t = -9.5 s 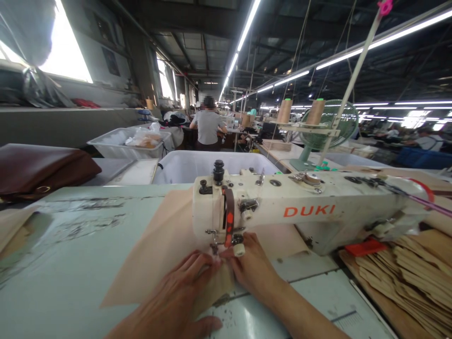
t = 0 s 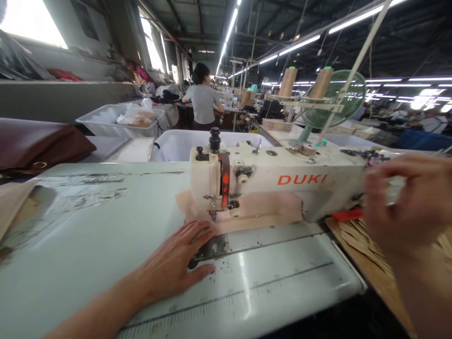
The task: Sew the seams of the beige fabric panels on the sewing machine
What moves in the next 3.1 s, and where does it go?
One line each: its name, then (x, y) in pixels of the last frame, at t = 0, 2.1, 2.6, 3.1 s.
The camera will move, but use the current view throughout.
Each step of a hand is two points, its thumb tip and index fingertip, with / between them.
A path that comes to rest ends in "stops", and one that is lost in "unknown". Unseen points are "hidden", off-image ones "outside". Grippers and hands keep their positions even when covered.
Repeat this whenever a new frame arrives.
beige fabric panel with zipper: (244, 211) (264, 280) (269, 305) (272, 318)

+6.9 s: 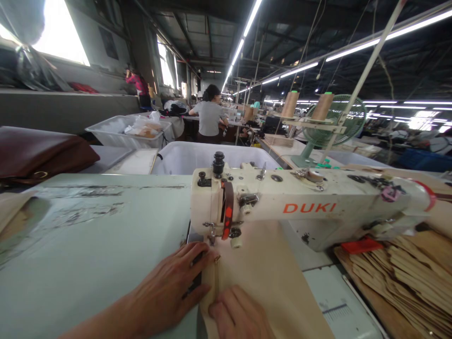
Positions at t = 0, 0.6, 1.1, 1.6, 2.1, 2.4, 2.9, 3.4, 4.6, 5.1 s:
beige fabric panel with zipper: (258, 282) (252, 294) (252, 294) (257, 288) (252, 268) (249, 261) (248, 255) (245, 247) (241, 246) (248, 268)
left hand: (205, 281)/(221, 255) outside/(223, 308) outside/(226, 315) outside/(222, 315) (194, 321)/(221, 287) (198, 302)/(219, 271) (199, 304)/(220, 265) (206, 293)/(223, 257) (207, 285)/(216, 249) unknown
right hand: (221, 305)/(215, 316) (222, 257)/(221, 255) (220, 233)/(221, 230) (233, 309)/(215, 292) (230, 287)/(215, 271) (228, 272)/(214, 256) (226, 269)/(215, 258) (226, 259)/(215, 250) (229, 254)/(215, 245) unknown

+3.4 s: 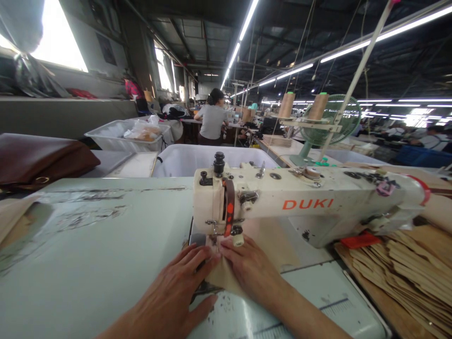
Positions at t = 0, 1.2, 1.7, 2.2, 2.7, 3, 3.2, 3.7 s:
beige fabric panel with zipper: (247, 245) (243, 244) (251, 266) (260, 292) (263, 277) (265, 272) (264, 271) (260, 271)
left hand: (209, 291)/(225, 255) (211, 284)/(218, 248) unknown

